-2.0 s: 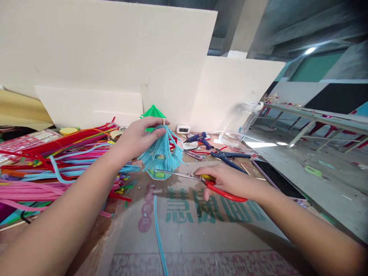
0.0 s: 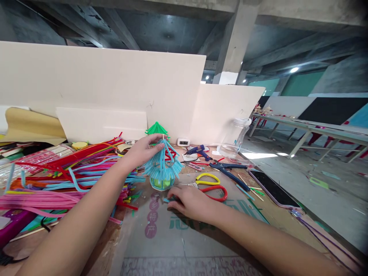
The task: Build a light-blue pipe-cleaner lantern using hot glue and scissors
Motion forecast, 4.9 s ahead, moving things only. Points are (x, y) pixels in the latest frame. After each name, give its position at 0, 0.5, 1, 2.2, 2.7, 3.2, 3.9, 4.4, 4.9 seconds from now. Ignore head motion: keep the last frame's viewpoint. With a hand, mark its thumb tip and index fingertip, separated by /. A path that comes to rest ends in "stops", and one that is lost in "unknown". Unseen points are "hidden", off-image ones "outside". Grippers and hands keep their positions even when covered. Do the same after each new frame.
red and yellow scissors: (199, 185) (199, 186) hidden hidden (203, 175) stops
long light-blue pipe cleaner: (166, 200) (202, 213) stops
left hand: (167, 144)/(168, 138) (168, 154)/(167, 138) (167, 154)/(167, 137) (156, 133)/(153, 142) (165, 162)/(165, 136) (160, 164)/(164, 135) (161, 168)/(164, 137) stops
right hand: (171, 203)/(172, 199) (215, 192)/(202, 181) unknown

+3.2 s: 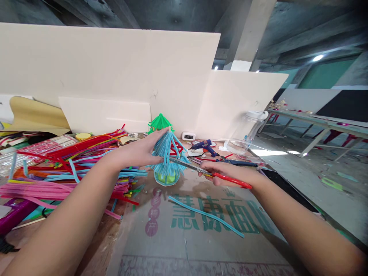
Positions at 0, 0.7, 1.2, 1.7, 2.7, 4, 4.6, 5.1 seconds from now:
light-blue pipe-cleaner lantern: (168, 159) (170, 160) (171, 161) (172, 160) (173, 160) (169, 163) (166, 166) (165, 168)
red and yellow scissors: (207, 172) (207, 174) (207, 174) (207, 175) (203, 176) (214, 178) (226, 176) (226, 176)
left hand: (162, 158)/(167, 128) (163, 163)/(168, 130) (162, 161)/(169, 130) (164, 162)/(169, 131) (167, 163)/(173, 131) (174, 146)/(171, 135) (175, 137)/(173, 136) (179, 139)/(173, 140)
right hand: (208, 182)/(202, 179) (207, 183)/(202, 182) (209, 183)/(202, 181) (208, 185)/(206, 182) (200, 183)/(198, 183) (220, 178)/(212, 175) (175, 166)/(175, 171) (175, 169)/(177, 174)

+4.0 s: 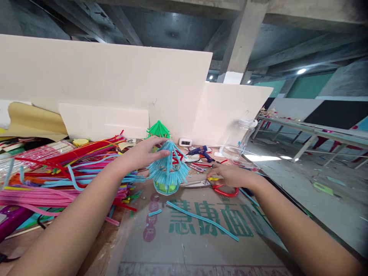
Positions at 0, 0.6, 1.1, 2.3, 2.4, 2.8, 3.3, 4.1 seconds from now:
light-blue pipe-cleaner lantern: (167, 169) (164, 171) (163, 173) (164, 174) (165, 173) (161, 168) (159, 168) (154, 170)
red and yellow scissors: (210, 183) (221, 181) stops
left hand: (172, 152)/(169, 142) (173, 144)/(170, 143) (176, 146)/(171, 146) (170, 145)/(169, 145) (168, 142)/(166, 143) (167, 138)/(165, 140) (162, 136)/(159, 138) (162, 137)/(159, 136)
right hand: (216, 183)/(208, 180) (173, 171)/(173, 176) (173, 174)/(175, 178) (192, 170)/(192, 173) stops

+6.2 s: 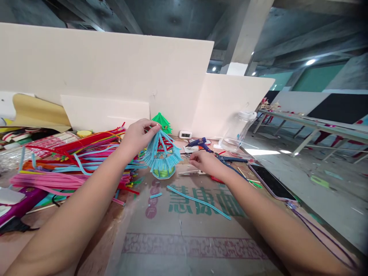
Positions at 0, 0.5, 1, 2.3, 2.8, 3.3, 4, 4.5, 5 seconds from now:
long light-blue pipe cleaner: (200, 201) (172, 182) (184, 153) (154, 132) (144, 128) (145, 131) hidden hidden hidden
left hand: (160, 127)/(160, 130) (157, 125)/(159, 123) (187, 150)/(181, 155) (160, 115)/(158, 122) (158, 126)/(156, 127) (159, 128)/(156, 129) (168, 138)/(164, 133) (168, 140)/(165, 134) (169, 140)/(167, 134)
right hand: (190, 164)/(190, 166) (178, 183)/(178, 185) (187, 157)/(187, 158) (203, 150)/(206, 154) (203, 148)/(205, 145) (200, 143)/(201, 143) (194, 141)/(190, 140) (190, 149)/(186, 142) (189, 149)/(187, 142)

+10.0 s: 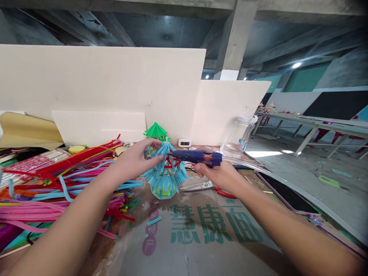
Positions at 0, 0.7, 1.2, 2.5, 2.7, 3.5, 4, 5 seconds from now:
dark blue hot glue gun: (197, 156) (196, 159) (194, 161) (192, 166) (192, 165) (192, 165) (196, 163) (193, 168)
right hand: (191, 164)/(188, 153) (189, 167)/(186, 156) (187, 169)/(181, 156) (186, 174)/(183, 164) (186, 175)/(182, 162) (188, 175)/(184, 165) (191, 173)/(191, 178) (186, 177)/(186, 170)

